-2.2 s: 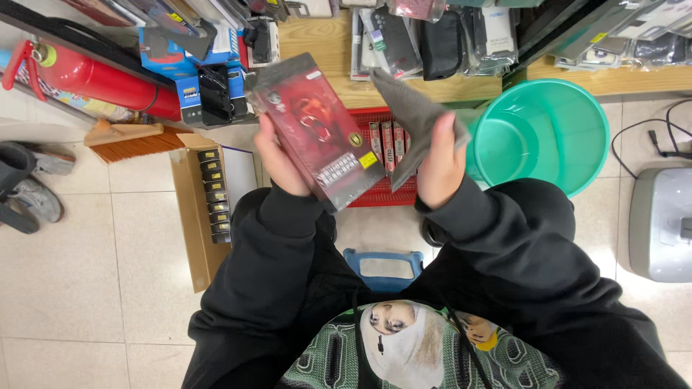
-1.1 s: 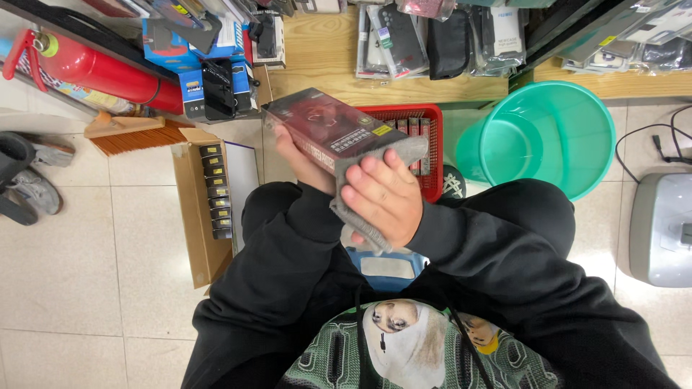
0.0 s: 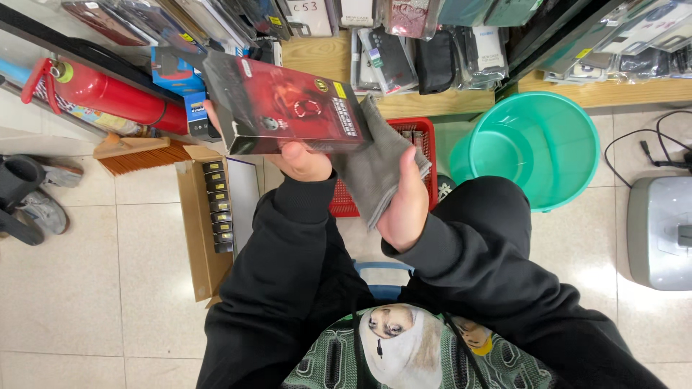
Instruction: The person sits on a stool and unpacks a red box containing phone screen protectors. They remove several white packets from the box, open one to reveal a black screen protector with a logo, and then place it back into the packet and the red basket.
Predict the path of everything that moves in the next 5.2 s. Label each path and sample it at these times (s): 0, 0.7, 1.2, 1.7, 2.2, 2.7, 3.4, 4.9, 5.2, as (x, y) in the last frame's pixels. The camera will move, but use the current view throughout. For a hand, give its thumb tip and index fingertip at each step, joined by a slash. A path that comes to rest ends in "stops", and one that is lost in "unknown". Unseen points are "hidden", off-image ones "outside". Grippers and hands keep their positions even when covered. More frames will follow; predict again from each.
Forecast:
red screen protector box: (290, 106) (285, 116) (282, 110) (362, 145) (383, 173) (289, 122) (323, 135) (270, 98) (289, 93)
gray cleaning cloth: (378, 164) (379, 165) (383, 162) (368, 157) (431, 102) (384, 148) (402, 151) outside outside
left hand: (282, 149)/(210, 105) (292, 170)/(211, 124) (226, 111)/(248, 83) (343, 122)/(386, 107) (359, 129)/(403, 132) (241, 133)/(257, 95) (372, 172)/(350, 138) (314, 109)/(263, 84) (333, 115)/(281, 77)
right hand: (410, 145)/(353, 93) (404, 146)/(341, 106) (395, 159)/(384, 138) (354, 206)/(349, 148) (452, 88)/(446, 75) (404, 126)/(378, 115) (425, 113)/(375, 100) outside outside

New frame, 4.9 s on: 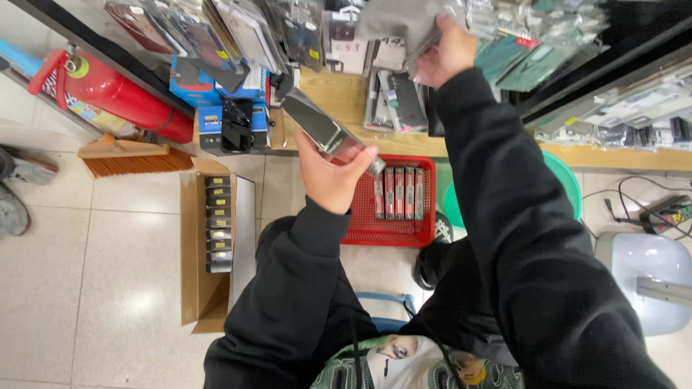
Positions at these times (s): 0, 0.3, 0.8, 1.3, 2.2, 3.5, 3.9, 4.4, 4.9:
red screen protector box: (330, 132) (349, 129) (401, 159) (429, 169) (388, 167) (427, 172) (433, 173) (420, 172) (410, 172)
gray cleaning cloth: (405, 22) (402, 32) (414, 46) stops
left hand: (373, 148)/(322, 117) (390, 155)/(343, 114) (401, 181)/(377, 123) (412, 184)/(415, 133) (382, 181)/(420, 143) (433, 212)/(408, 134) (436, 221)/(420, 148) (435, 203)/(401, 136) (425, 184)/(378, 149)
right hand: (439, 17)/(436, 24) (449, 21)/(442, 24) (441, 160)/(436, 140) (454, 173)/(457, 149) (446, 184)/(446, 147) (473, 167)/(454, 146) (443, 194)/(451, 192) (433, 208)/(441, 204) (424, 203)/(436, 201)

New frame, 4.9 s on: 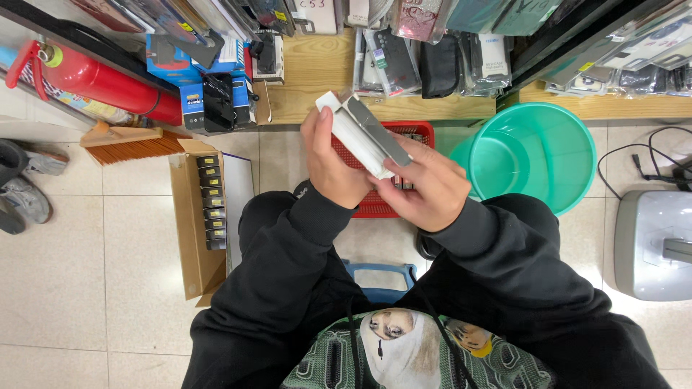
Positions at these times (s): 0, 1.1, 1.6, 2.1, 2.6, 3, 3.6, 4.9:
red screen protector box: (362, 136) (361, 124) (355, 99) (342, 113) (292, 89) (291, 57) (367, 120) (353, 169)
stack of white packets: hidden hidden hidden (430, 111) (426, 98) (477, 47) (467, 77) (434, 80)
left hand: (391, 149)/(323, 114) (289, 128)/(297, 91) (326, 124)/(276, 94) (310, 134)/(243, 111) (248, 105)/(227, 90) (251, 111)/(258, 98) (346, 128)/(342, 124) (351, 188)/(337, 190)
right hand: (375, 170)/(386, 167) (406, 135)/(438, 87) (422, 101)/(409, 90) (432, 110)/(407, 98) (431, 100)/(429, 79) (518, 62)/(507, 45) (513, 73)/(506, 62) (467, 79)/(460, 64)

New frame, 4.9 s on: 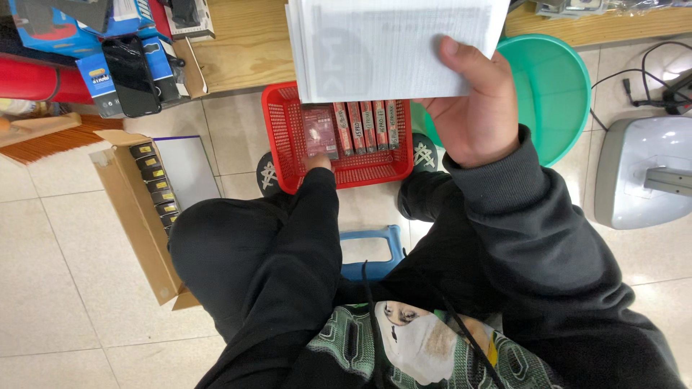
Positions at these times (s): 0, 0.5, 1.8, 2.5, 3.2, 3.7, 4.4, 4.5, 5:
red screen protector box: (319, 132) (319, 129) hidden hidden hidden hidden (306, 214) stops
stack of white packets: (395, 45) (394, 60) (327, 116) (328, 116) (326, 110) (327, 103) (320, 93) (322, 90) (327, 81)
left hand: (319, 154)/(305, 157) (330, 133)/(334, 131) (329, 145)/(325, 95) (315, 138)/(303, 85) (265, 126)/(285, 86) (256, 124)/(278, 85) (256, 108)/(261, 76) (242, 108)/(256, 83) (225, 113)/(249, 87)
right hand: (443, 46)/(431, 16) (434, 63)/(427, 30) (340, 129)/(347, 110) (349, 133)/(350, 137) (358, 121)/(353, 121) (360, 117)/(353, 115) (368, 101)/(358, 98) stops

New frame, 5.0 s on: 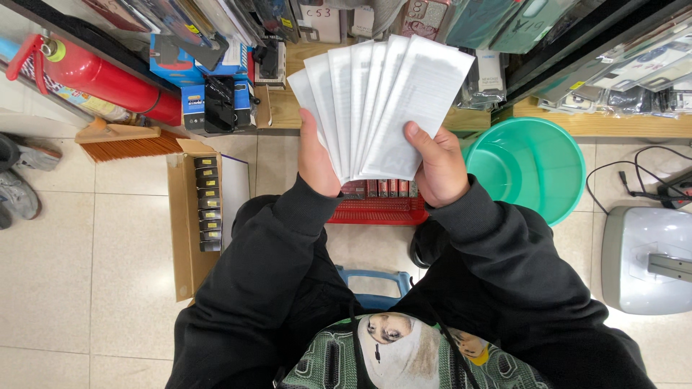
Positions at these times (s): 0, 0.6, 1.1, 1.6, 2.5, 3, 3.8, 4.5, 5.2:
stack of white packets: (381, 110) (378, 126) (342, 104) (349, 110) (398, 153) (389, 175) (385, 168) (386, 165) (403, 191)
single white packet: hidden hidden hidden hidden hidden (389, 175) (385, 168) (386, 165) (347, 86)
left hand: (302, 124)/(317, 114) (370, 121)/(366, 94) (345, 114)/(344, 92) (372, 119)/(352, 98) (360, 131)/(349, 121) (372, 151)/(358, 135) (378, 157)/(365, 141) (380, 163)/(371, 145) (364, 108)/(380, 90)
right hand: (411, 119)/(403, 117) (383, 141)/(401, 133) (389, 136)/(374, 133) (404, 120)/(371, 118) (397, 167)/(404, 158) (386, 185)/(394, 181) (373, 189)/(400, 169) (380, 192)/(401, 170) (371, 122)/(364, 115)

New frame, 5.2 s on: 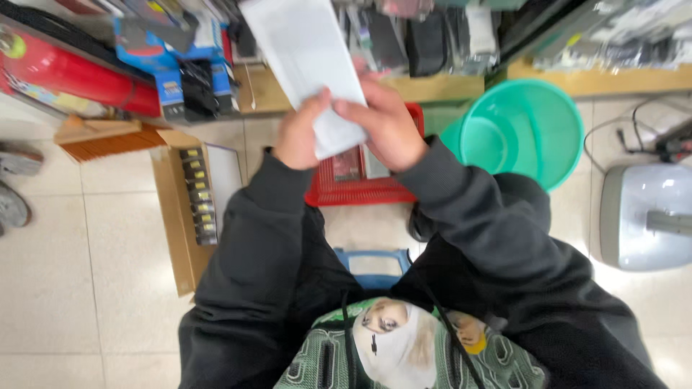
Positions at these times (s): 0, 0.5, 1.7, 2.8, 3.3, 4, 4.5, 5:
single white packet: (308, 70) (348, 108) (397, 69) (316, 142) (397, 67) (360, 99) (347, 112) (328, 141)
left hand: (328, 92)/(345, 71) (366, 138)/(385, 119) (247, 112)/(293, 74) (273, 117)/(341, 95) (324, 135)/(292, 73) (322, 129)/(292, 80) (282, 107)/(293, 141) (284, 127)/(366, 118)
right hand: (337, 106)/(331, 99) (429, 81)/(432, 93) (386, 134)/(388, 166) (344, 188)/(347, 201) (379, 138)/(374, 156) (362, 161)/(364, 178) (357, 172)/(359, 185) (346, 193)/(348, 203)

